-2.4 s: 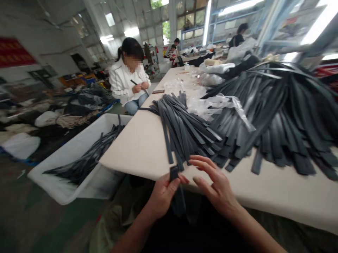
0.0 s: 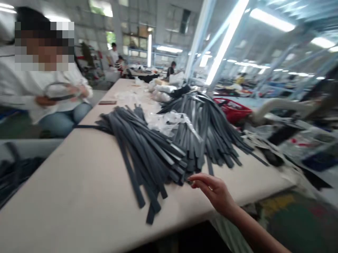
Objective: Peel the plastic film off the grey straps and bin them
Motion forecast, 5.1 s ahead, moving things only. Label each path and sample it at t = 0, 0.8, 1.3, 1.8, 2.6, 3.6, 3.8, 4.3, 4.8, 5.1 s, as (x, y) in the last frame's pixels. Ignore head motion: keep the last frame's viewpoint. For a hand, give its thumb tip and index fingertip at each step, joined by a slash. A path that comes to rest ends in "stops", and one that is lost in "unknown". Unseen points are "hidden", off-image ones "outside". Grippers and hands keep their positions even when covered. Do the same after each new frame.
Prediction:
grey strap: hidden hidden (217, 141) (240, 211) (281, 232) (220, 202) (220, 202) (231, 201) (230, 202) (239, 204)
clear plastic film sleeve: (189, 124) (189, 124) (189, 124) (189, 124) (190, 125) (175, 149) (173, 150) (182, 154) (185, 158) (175, 162)
right hand: (197, 179)/(190, 180) (205, 141)/(205, 137) (205, 157)/(205, 157) (227, 215)/(225, 218) (282, 233)/outside (200, 194)/(204, 202) (198, 191)/(198, 197) (213, 191)/(205, 197) (212, 192)/(206, 197) (227, 184)/(214, 184)

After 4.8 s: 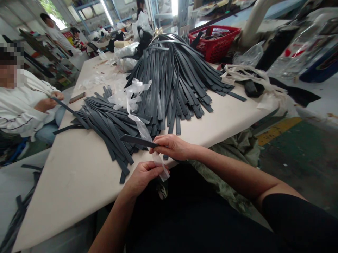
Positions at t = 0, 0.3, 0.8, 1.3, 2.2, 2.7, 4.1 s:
grey strap: (173, 152) (176, 151) (192, 171) (188, 167) (188, 165) (188, 167) (183, 176)
clear plastic film sleeve: (142, 127) (133, 133) (137, 120) (140, 120) (141, 120) (141, 121) (133, 123)
left hand: (165, 167)/(167, 169) (157, 156)/(159, 157) (149, 143)/(149, 147) (152, 141)/(152, 143) (152, 139)/(153, 140) (153, 140)/(154, 141) (146, 148)/(148, 147)
right hand: (154, 149)/(151, 155) (161, 139)/(156, 142) (181, 167)/(180, 176) (177, 161)/(177, 170) (179, 159)/(181, 169) (177, 163)/(181, 170) (178, 176)/(178, 184)

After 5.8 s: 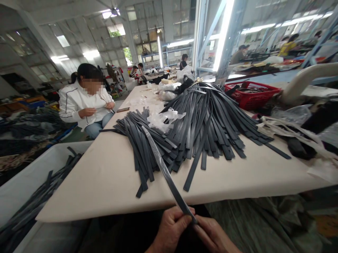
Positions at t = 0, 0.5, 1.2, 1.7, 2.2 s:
grey strap: (180, 200) (178, 195) (182, 191) (184, 190) (172, 209)
clear plastic film sleeve: (167, 174) (167, 176) (168, 169) (170, 168) (170, 204)
left hand: (192, 217)/(195, 215) (196, 219)/(198, 218) (197, 208)/(201, 208) (194, 207)/(200, 211) (141, 145)/(144, 143)
right hand: (195, 230)/(192, 237) (195, 232)/(190, 237) (213, 242)/(206, 222) (207, 224)/(198, 221) outside

